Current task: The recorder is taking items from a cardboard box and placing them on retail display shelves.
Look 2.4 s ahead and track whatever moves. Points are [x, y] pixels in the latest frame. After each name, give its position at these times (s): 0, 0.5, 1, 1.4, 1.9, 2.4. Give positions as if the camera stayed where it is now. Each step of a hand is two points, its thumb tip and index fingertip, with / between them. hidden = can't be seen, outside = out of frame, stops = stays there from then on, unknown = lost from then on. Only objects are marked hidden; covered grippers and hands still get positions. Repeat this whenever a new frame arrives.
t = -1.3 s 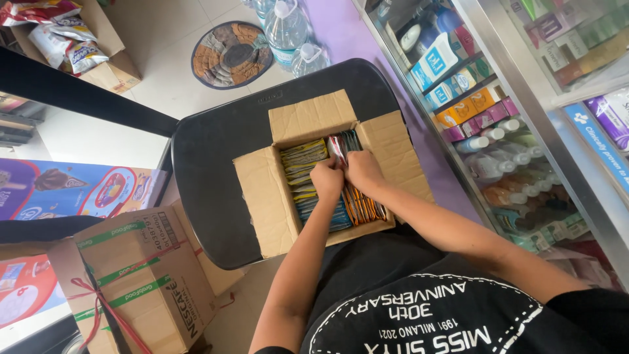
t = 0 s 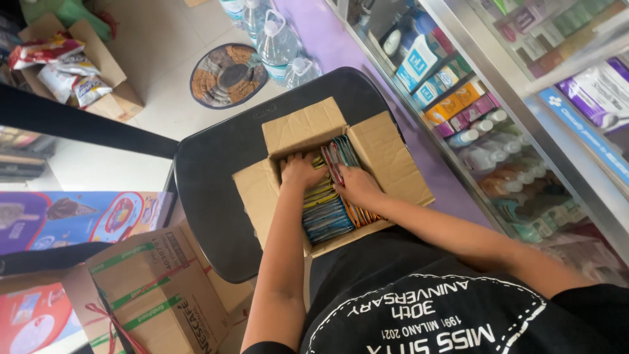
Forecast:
row of yellow sachets: [314, 187] [315, 199] [350, 186] stops
left hand: [327, 168]/[312, 151] [321, 167]/[316, 160] [474, 192]/[476, 182] outside outside outside
right hand: [337, 185]/[339, 167] [497, 174]/[505, 161] outside outside outside outside

